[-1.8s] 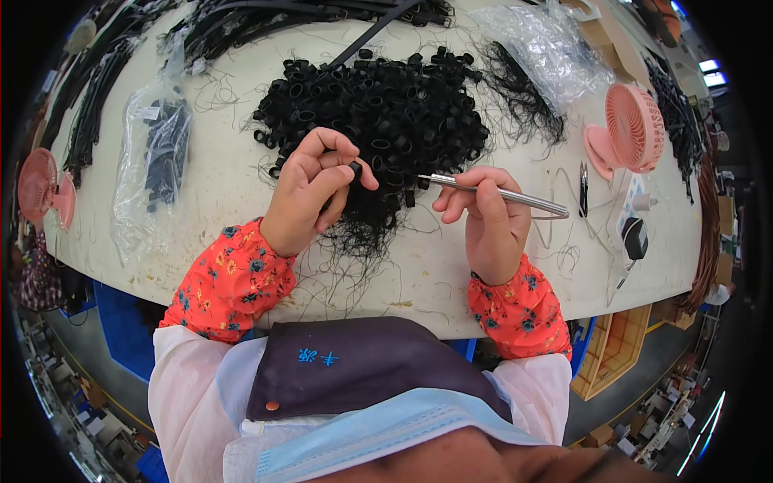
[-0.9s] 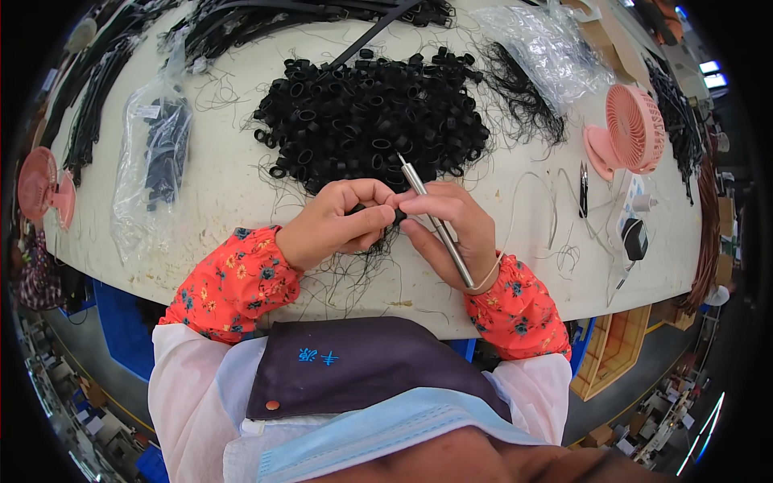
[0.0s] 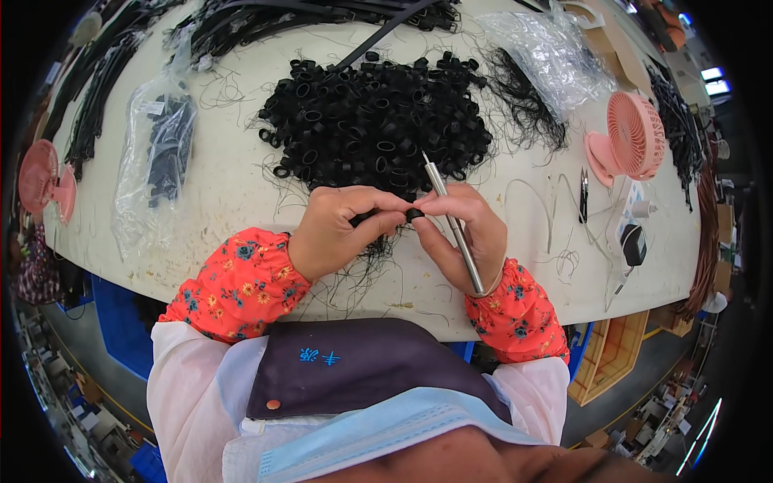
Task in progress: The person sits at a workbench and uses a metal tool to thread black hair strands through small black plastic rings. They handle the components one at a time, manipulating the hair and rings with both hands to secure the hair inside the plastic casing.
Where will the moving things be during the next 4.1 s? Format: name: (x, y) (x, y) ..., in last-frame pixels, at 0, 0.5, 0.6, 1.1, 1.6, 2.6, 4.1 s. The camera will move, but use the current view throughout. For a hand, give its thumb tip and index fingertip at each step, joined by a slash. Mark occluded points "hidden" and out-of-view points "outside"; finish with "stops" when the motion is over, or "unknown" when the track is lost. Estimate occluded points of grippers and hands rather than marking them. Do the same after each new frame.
silver pen-shaped metal tool with cord: (455, 226) (441, 231) (439, 229) (484, 209) (479, 207) (440, 232) (456, 224)
small black ring: (414, 215) (404, 217) (402, 217) (398, 218) (398, 220) (404, 215) (394, 216)
left hand: (397, 218)/(405, 205) (393, 208)/(394, 204) (392, 206)/(392, 200) (390, 202)/(388, 198) (389, 205)/(388, 202) (392, 206)/(396, 204) (388, 198)/(387, 194)
right hand: (421, 220)/(430, 204) (412, 227)/(415, 210) (412, 226)/(415, 206) (469, 201)/(441, 206) (462, 201)/(435, 207) (418, 222)/(419, 208) (422, 224)/(425, 202)

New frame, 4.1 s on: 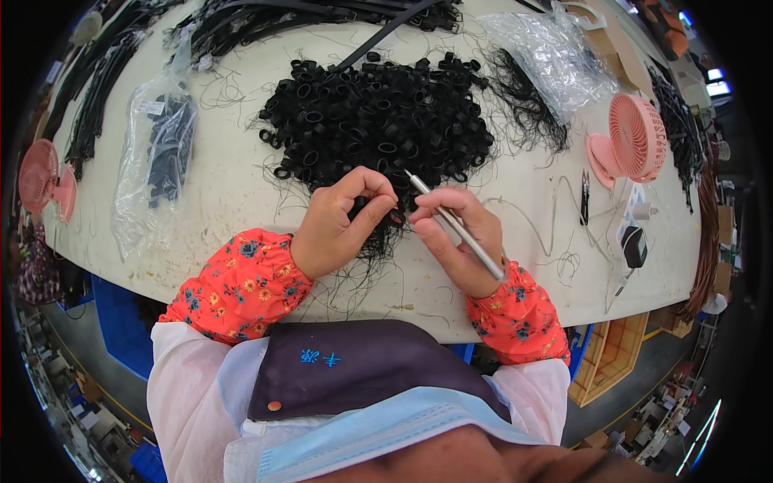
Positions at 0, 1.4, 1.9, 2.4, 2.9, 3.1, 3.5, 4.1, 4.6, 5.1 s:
silver pen-shaped metal tool with cord: (457, 226) (474, 214) (483, 213) (444, 219) (452, 217) (450, 220) (461, 210) (482, 216) (491, 215) (436, 214)
small black ring: (395, 217) (396, 195) (401, 198) (407, 211) (415, 206) (411, 213) (399, 201) (397, 198) (395, 195) (394, 210)
left hand: (389, 200)/(387, 196) (388, 197)/(389, 192) (391, 199)/(389, 197) (395, 218)/(396, 207) (397, 211)/(410, 184) (402, 221)/(415, 206) (393, 204)/(391, 203) (389, 196)/(389, 197) (384, 196)/(384, 199) (381, 211)/(381, 210)
right hand: (423, 226)/(426, 204) (452, 205)/(441, 188) (464, 206)/(441, 198) (413, 222)/(418, 194) (420, 218)/(429, 193) (417, 227)/(424, 201) (437, 211)/(433, 184) (462, 211)/(438, 208) (462, 208)/(446, 198) (406, 221)/(412, 198)

